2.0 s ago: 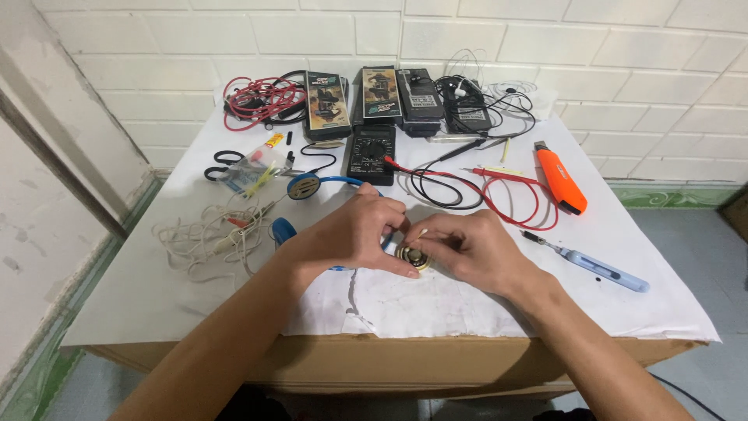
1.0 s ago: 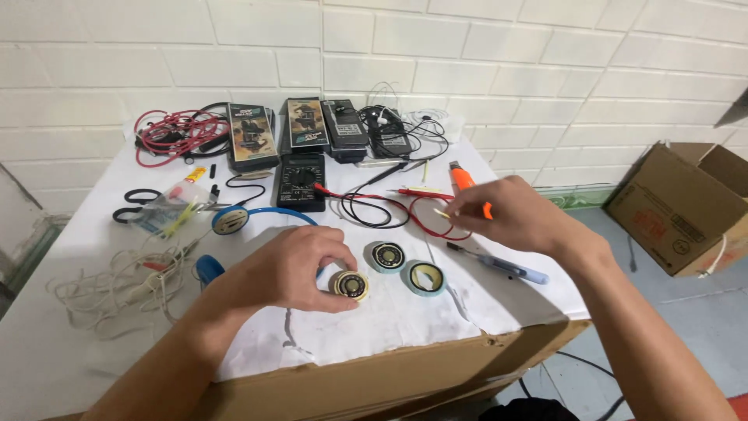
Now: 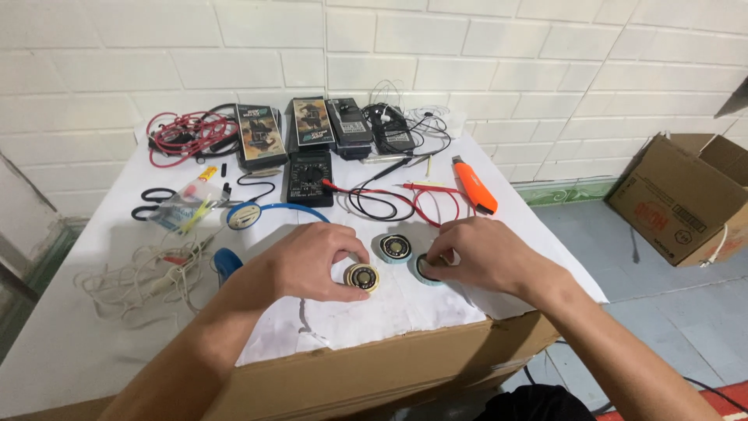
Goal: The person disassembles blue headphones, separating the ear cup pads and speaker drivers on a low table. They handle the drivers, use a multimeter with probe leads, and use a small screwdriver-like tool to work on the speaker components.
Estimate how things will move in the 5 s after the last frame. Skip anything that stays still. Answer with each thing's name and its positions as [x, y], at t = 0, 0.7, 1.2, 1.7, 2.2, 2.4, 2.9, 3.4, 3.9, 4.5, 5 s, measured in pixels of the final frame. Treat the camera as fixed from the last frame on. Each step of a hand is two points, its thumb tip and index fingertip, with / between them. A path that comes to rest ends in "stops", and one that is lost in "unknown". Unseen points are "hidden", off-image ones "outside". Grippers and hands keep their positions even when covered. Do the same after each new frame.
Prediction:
gold-rimmed speaker driver: [362, 277] [370, 284] [371, 282] [368, 286] [372, 299] stops
light blue pen-shaped tool: [512, 254] [512, 254] [512, 254] [504, 246] [464, 367] [455, 396] [440, 372] [414, 325] [396, 320] [410, 297] [412, 295]
left hand: [359, 293]/[362, 266] [368, 303]/[369, 272] [362, 297]/[368, 255] [364, 309]/[367, 270] [400, 376]/[399, 318] [387, 399]/[385, 367] [367, 403]/[343, 314] [379, 309]/[362, 286] stops
right hand: [432, 273]/[432, 265] [605, 223]/[587, 208] [482, 202]/[476, 182] [510, 256]/[511, 242] [462, 385]/[467, 354] [463, 413]/[463, 383] [469, 399]/[445, 359] [425, 345]/[417, 314] [414, 340]/[402, 312] [431, 310]/[415, 288] [434, 307]/[417, 286]

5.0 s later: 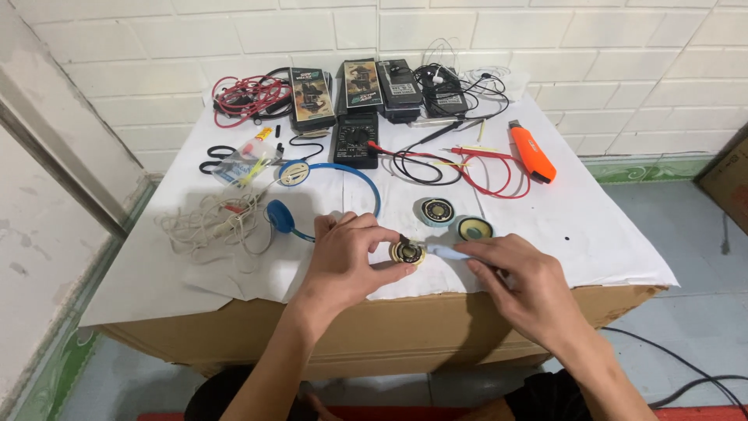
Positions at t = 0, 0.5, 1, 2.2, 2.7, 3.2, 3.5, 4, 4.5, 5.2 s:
light blue pen-shaped tool: [450, 253] [447, 255] [449, 272] [451, 253] [451, 273] [455, 259] [455, 256] [470, 264] [461, 272] [470, 280]
right hand: [473, 268]/[457, 247] [475, 271]/[458, 250] [472, 287]/[454, 267] [482, 274]/[461, 251] [475, 291]/[460, 269] [491, 282]/[469, 255] [485, 277]/[467, 251] [494, 286]/[477, 261] [483, 296]/[467, 268] [500, 306]/[487, 278]

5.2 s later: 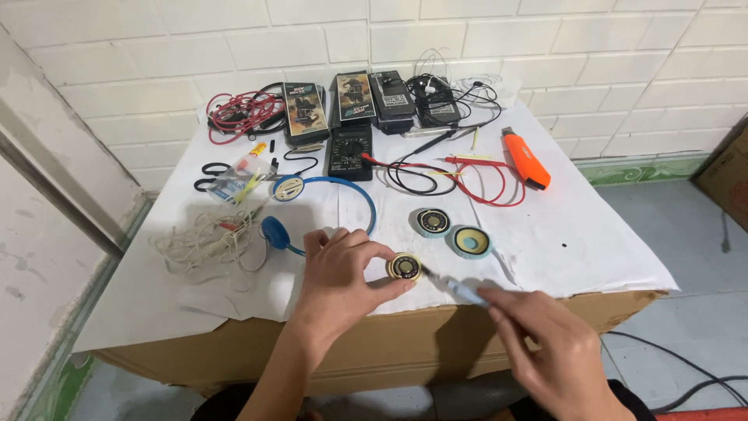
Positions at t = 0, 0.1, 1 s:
left hand: [414, 285]/[390, 268] [421, 300]/[389, 257] [368, 287]/[409, 234]

